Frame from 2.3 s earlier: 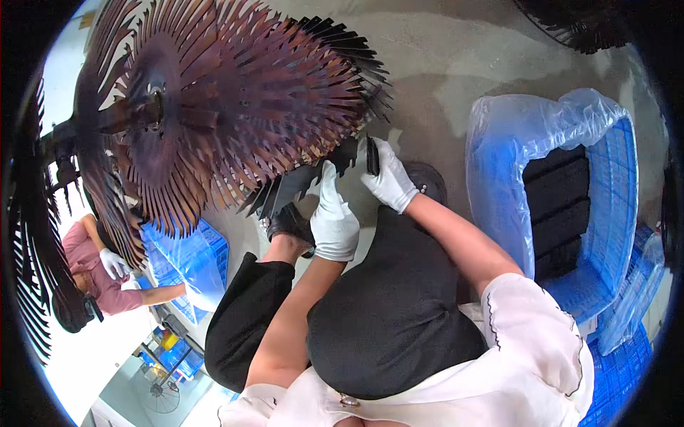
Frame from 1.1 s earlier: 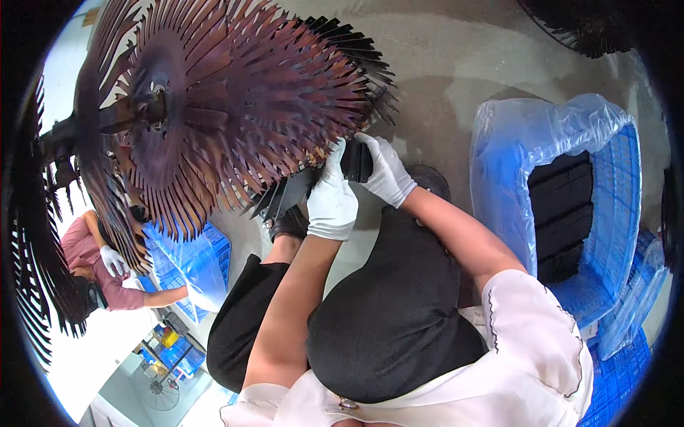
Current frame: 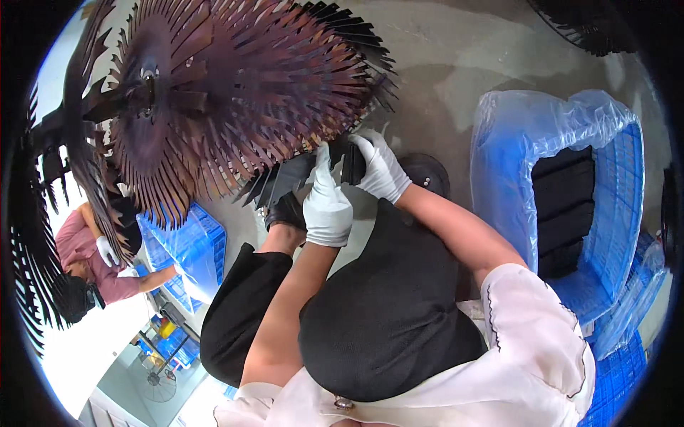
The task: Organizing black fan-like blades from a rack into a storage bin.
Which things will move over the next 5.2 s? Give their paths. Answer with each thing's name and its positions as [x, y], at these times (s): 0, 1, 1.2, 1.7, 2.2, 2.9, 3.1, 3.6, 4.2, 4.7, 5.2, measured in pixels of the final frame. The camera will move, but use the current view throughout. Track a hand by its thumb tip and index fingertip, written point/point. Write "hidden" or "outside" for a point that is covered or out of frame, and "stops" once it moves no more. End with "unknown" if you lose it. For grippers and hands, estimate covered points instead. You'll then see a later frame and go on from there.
stack of black blades: [354, 163] [349, 148] [353, 151] [363, 158] [348, 154] [350, 158] [347, 154] [350, 147] [366, 162] [312, 176] [306, 171]
left hand: [338, 180]/[325, 146] [339, 166]/[329, 136] [341, 170]/[330, 137] [341, 218]/[336, 182] [340, 180]/[331, 147] [336, 182]/[328, 145] [336, 178]/[327, 142] [340, 164]/[329, 139] [346, 202]/[343, 171] [267, 221]/[257, 190] [272, 193]/[276, 151]
right hand: [346, 174]/[351, 134] [338, 165]/[344, 124] [340, 164]/[350, 126] [354, 171]/[363, 132] [334, 168]/[345, 131] [337, 173]/[349, 133] [332, 170]/[346, 130] [333, 162]/[346, 128] [351, 174]/[362, 138] [312, 188]/[310, 144] [298, 182]/[307, 137]

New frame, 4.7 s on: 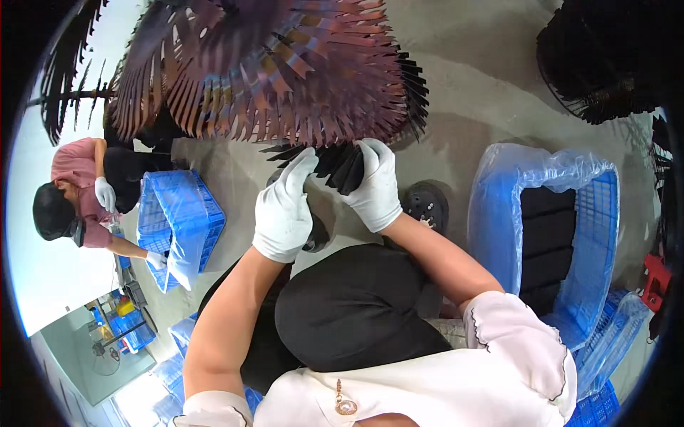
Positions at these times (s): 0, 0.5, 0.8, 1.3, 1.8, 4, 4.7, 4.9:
stack of black blades: [348, 170] [344, 166] [349, 162] [339, 167] [343, 166] [346, 174] [335, 167] [335, 166]
left hand: [305, 191]/[313, 158] [314, 172]/[332, 138] [316, 169]/[337, 133] [315, 171]/[336, 136] [321, 171]/[332, 139] [321, 144]/[282, 127] [329, 137]/[289, 120] [330, 137]/[292, 120]
right hand: [343, 182]/[358, 142] [332, 175]/[356, 137] [331, 172]/[354, 134] [332, 175]/[351, 139] [330, 171]/[349, 139] [336, 180]/[356, 146] [321, 176]/[347, 141] [320, 173]/[346, 139]

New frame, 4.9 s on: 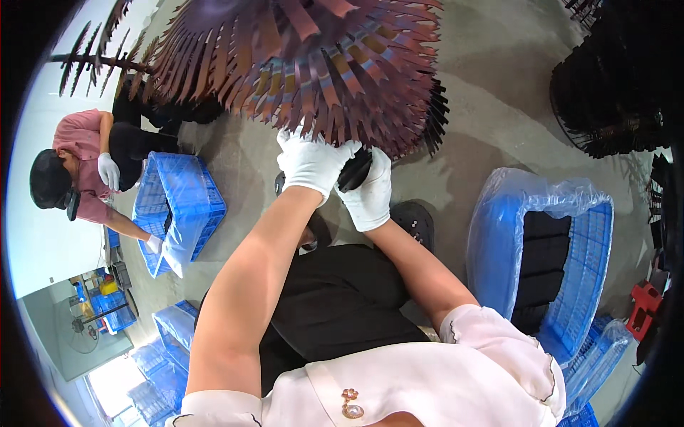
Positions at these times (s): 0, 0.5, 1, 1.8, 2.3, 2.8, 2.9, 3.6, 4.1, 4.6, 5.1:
stack of black blades: [355, 170] [353, 171] [358, 167] [444, 212] [528, 311] [546, 322] [546, 325] [530, 341] [526, 347] [521, 352] [521, 346]
left hand: [356, 141]/[319, 119] [351, 147]/[323, 124] [351, 145]/[328, 126] [328, 228]/[332, 197] [503, 348]/[521, 298] [526, 384]/[548, 345] [524, 389]/[547, 354] [518, 380]/[536, 354] [518, 360]/[535, 328] [520, 363]/[537, 327] [526, 355]/[539, 329]
right hand: [339, 175]/[370, 145] [337, 177]/[367, 147] [338, 177]/[369, 146] [442, 203]/[455, 183] [502, 328]/[514, 251] [517, 337]/[533, 283] [526, 340]/[539, 295] [518, 340]/[523, 319] [542, 345]/[518, 324] [525, 348]/[491, 312] [518, 323]/[504, 268]

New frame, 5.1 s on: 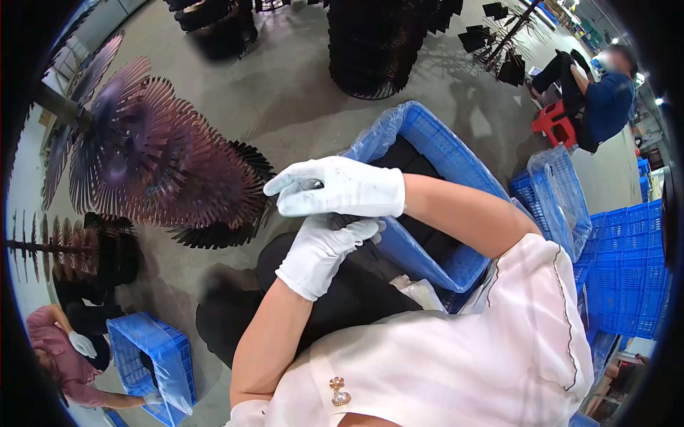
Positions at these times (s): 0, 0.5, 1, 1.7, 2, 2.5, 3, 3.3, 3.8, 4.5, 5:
stack of black blades: [347, 221] [345, 221] [338, 184] [381, 194] [420, 175] [469, 163] [453, 248] hidden hidden hidden hidden
left hand: [367, 224]/[367, 207] [361, 219]/[360, 204] [359, 208]/[336, 183] [397, 227]/[393, 214] [398, 203]/[397, 184] [424, 179]/[427, 132] [447, 129]/[431, 108] [434, 126]/[421, 107] [428, 131]/[418, 120] [432, 133]/[424, 122] [434, 134]/[427, 121]
right hand: [297, 207]/[276, 197] [303, 196]/[293, 172] [354, 199]/[358, 176] [401, 201]/[402, 201] [410, 193]/[411, 201] [463, 172]/[454, 184] [458, 243]/[459, 251] [451, 259]/[456, 264] [445, 268]/[449, 274] [443, 268]/[445, 274] [446, 264]/[452, 270]

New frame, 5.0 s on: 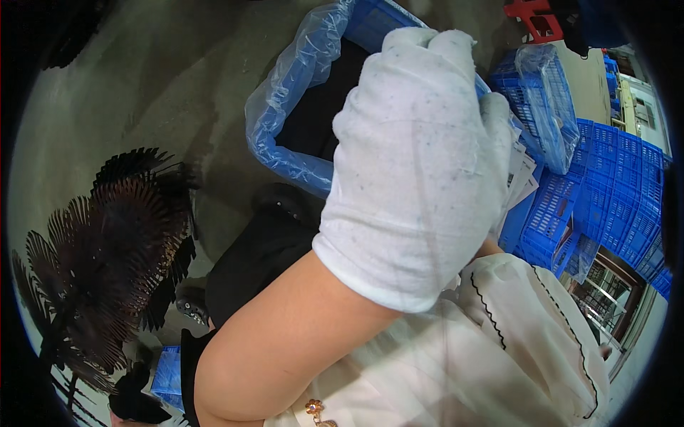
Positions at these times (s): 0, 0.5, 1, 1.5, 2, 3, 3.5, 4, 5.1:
left hand: [473, 99]/[454, 63] [467, 99]/[451, 70] [461, 107]/[440, 85] [458, 108]/[436, 76] [473, 116]/[442, 64] [464, 118]/[431, 71] [445, 117]/[409, 80] [435, 118]/[403, 84] [399, 120]/[369, 95]
right hand: [429, 188]/[436, 192] [433, 188]/[441, 186] [432, 193]/[440, 183] [418, 204]/[423, 200] [414, 203]/[417, 197] [427, 209]/[419, 205] [412, 207]/[409, 204] [407, 202]/[409, 200] [429, 150]/[441, 153]

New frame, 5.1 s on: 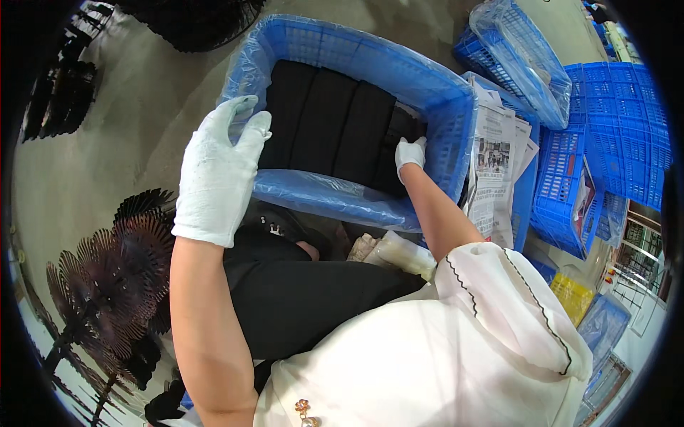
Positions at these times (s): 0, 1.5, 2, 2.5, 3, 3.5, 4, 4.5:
tiered copper-colored spoked rack: [112, 283] [112, 283] [112, 283] [112, 283] [112, 283] [112, 283] [85, 300] [75, 282]
left hand: [262, 121]/[251, 110] [251, 151]/[245, 136] [250, 175]/[241, 160] [222, 182]/[218, 163] [210, 292]/[211, 282] [203, 298]/[200, 292] [198, 294]/[196, 286] [192, 289]/[191, 279]
right hand: [403, 140]/[420, 139] [374, 152]/[392, 134] [390, 135]/[409, 137] [376, 138]/[399, 133] [339, 118]/[335, 111] [181, 245]/[180, 241] [173, 247]/[174, 251] [157, 204]/[155, 206]

